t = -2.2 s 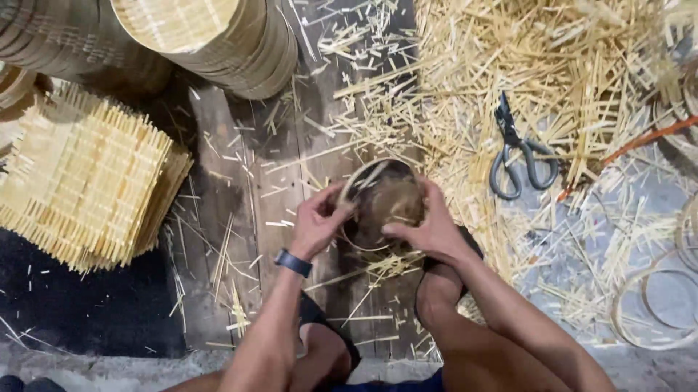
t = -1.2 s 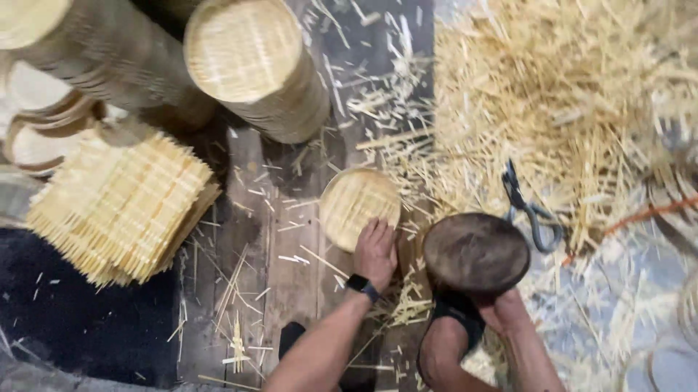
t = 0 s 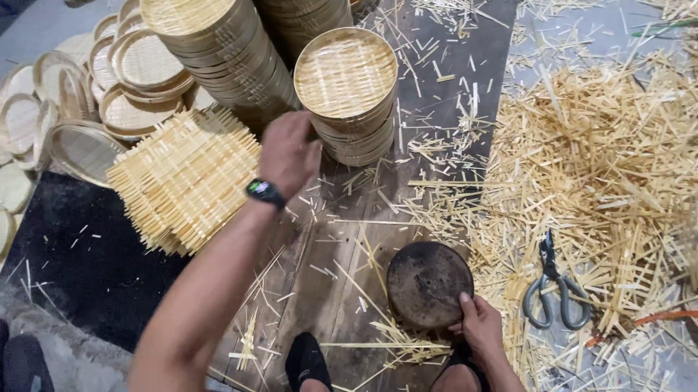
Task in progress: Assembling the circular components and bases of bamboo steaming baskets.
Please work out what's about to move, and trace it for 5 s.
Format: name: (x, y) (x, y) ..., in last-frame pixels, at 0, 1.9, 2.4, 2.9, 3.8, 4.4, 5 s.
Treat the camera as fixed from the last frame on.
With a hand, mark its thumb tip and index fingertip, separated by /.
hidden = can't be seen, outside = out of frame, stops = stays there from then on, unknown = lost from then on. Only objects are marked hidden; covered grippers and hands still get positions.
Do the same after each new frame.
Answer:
dark round wooden mold: (430, 284) (404, 262) (404, 262) (404, 262) hidden hidden hidden
round woven bamboo tray: (346, 73) (358, 43) hidden hidden hidden hidden hidden
stack of round bamboo trays: (349, 107) (369, 58) (395, 60) (395, 60) (395, 60) hidden hidden
woven bamboo mat: (188, 174) (188, 174) (188, 174) (203, 166) (407, 261) (372, 238) (425, 243)
thin bamboo hoop: hidden hidden hidden hidden hidden outside (617, 314)
left hand: (314, 143)/(305, 109) (391, 118)/(348, 103) (346, 130)/(337, 80) (226, 206)/(209, 186) (381, 255)/(370, 236) (346, 238)/(336, 225) (537, 283)/(565, 254)

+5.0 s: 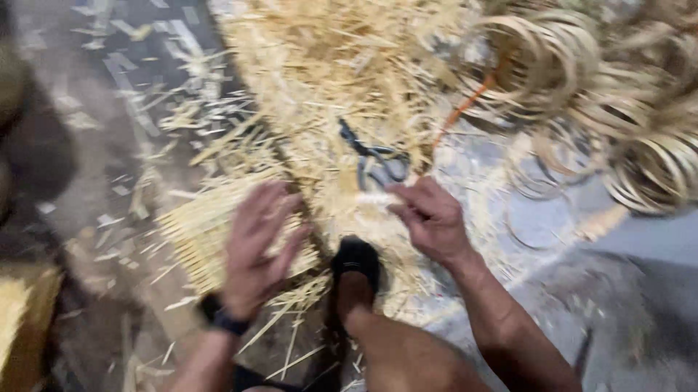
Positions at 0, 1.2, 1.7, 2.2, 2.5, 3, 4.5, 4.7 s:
woven bamboo mat: (224, 234) (224, 234) (224, 234) (224, 234) (224, 234) (224, 234) (235, 257) (256, 255)
thin bamboo hoop: (376, 200) (255, 283) (223, 273) (242, 242) (247, 246) (251, 249) (247, 255) (265, 254)
left hand: (305, 229)/(297, 195) (188, 243)/(196, 254) (127, 251)/(154, 260) (204, 260)/(198, 256) (205, 260)/(199, 257) (214, 263)/(208, 259) (211, 211)/(219, 212) (236, 217)/(239, 229)
right hand: (394, 208)/(393, 187) (277, 208)/(274, 234) (270, 232)/(269, 222) (272, 217)/(276, 209) (280, 219)/(283, 213) (283, 220)/(287, 214) (247, 222)/(247, 215) (261, 215)/(280, 220)

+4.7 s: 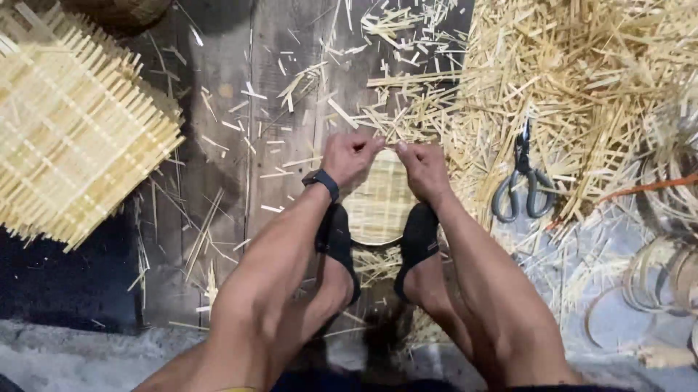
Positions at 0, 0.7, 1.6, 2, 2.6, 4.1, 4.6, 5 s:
dark round wooden mold: hidden (395, 205) (413, 193) (406, 195) (412, 210) (409, 210) (401, 202) (397, 206)
woven bamboo mat: (380, 198) (410, 228) (423, 205) (414, 207) (422, 218) (420, 217) (413, 210) hidden
thin bamboo hoop: (380, 198) (395, 207) (410, 195) (402, 197) (411, 210) (408, 210) (401, 202) (396, 206)
large grey-handled scissors: (522, 176) (529, 182) (499, 223) (477, 218) (458, 193) (459, 188) (459, 186) (453, 186)
left hand: (381, 148)/(369, 158) (362, 252)/(382, 243) (426, 222)/(425, 171) (427, 223)/(400, 167) (417, 238)/(426, 181) (429, 231)/(405, 171) (415, 242)/(409, 177) (410, 242)/(419, 180)
right hand: (398, 158)/(408, 172) (531, 223)/(543, 211) (477, 247)/(478, 243) (475, 239)/(492, 227) (466, 206)/(490, 190) (470, 203)/(489, 181) (471, 199)/(481, 183) (462, 201)/(477, 185)

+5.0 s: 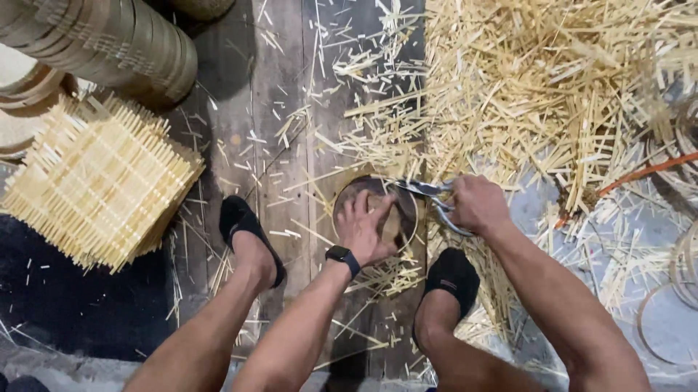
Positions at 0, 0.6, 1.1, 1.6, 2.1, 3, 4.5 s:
dark round wooden mold: (376, 215) (373, 213) (385, 217) (394, 222) (399, 221) (389, 228) (445, 235)
thin bamboo hoop: (375, 215) (366, 213) (382, 217) (398, 223) (410, 216) (391, 235) outside
large grey-handled scissors: (432, 194) (435, 193) (436, 193) (521, 182) stops
left hand: (395, 247)/(391, 189) (399, 233)/(370, 183) (396, 249)/(399, 196) (382, 191)/(366, 169) (402, 182)/(396, 180) (363, 249)/(368, 249) (351, 157)/(358, 159)
right hand: (445, 207)/(460, 191) (442, 208)/(467, 183) (446, 207)/(464, 185) (499, 210)/(528, 194) (428, 213)/(432, 216) (417, 251)/(421, 258) (461, 256)/(459, 226)

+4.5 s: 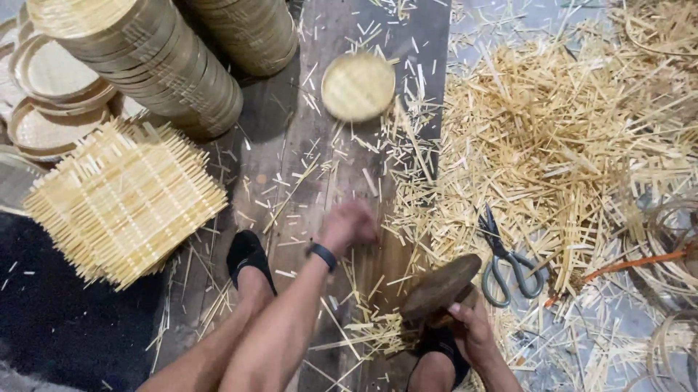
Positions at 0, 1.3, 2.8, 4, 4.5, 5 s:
dark round wooden mold: (441, 289) (377, 255) hidden hidden hidden hidden
woven bamboo mat: (125, 201) (126, 183) (380, 253) (378, 246) stops
thin bamboo hoop: hidden hidden hidden (433, 275) (388, 335) (393, 286)
left hand: (363, 210)/(368, 212) (173, 239)/(141, 219) (339, 253)/(335, 248) (393, 213)/(402, 210) (397, 235)/(398, 285) (367, 208)/(377, 233)
right hand: (455, 308)/(453, 282) (424, 292)/(417, 289) (411, 264)/(424, 264) (508, 290)/(496, 271) (392, 297)/(393, 283) (423, 254)/(434, 231)

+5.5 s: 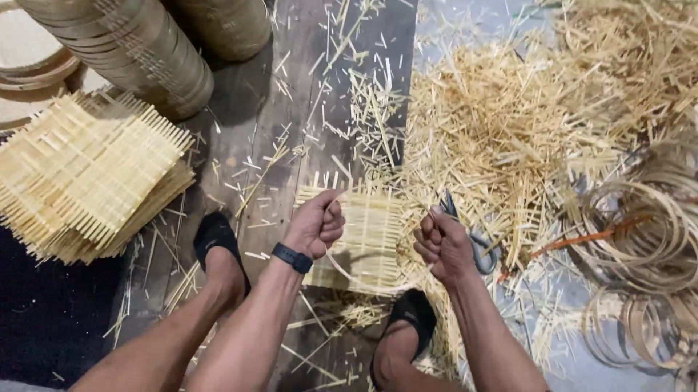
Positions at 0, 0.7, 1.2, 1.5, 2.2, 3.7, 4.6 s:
large grey-handled scissors: (467, 234) (467, 234) (467, 234) (467, 234) (467, 234) (467, 234) (447, 269)
woven bamboo mat: (351, 237) (351, 237) (351, 237) (351, 237) (364, 260) (385, 235) (383, 247)
thin bamboo hoop: (376, 253) (366, 244) (364, 242) (364, 248) (363, 266) hidden (378, 248)
left hand: (336, 190)/(331, 210) (328, 229)/(324, 223) (324, 233)/(319, 227) (326, 237)/(320, 232) (335, 237)/(327, 234) (372, 249)/(391, 215) (400, 272)/(385, 220)
right hand: (441, 208)/(438, 236) (404, 241)/(408, 231) (402, 238)/(408, 234) (402, 242)/(407, 241) (383, 268)/(398, 244) (516, 266)/(517, 264) (447, 278)/(460, 262)

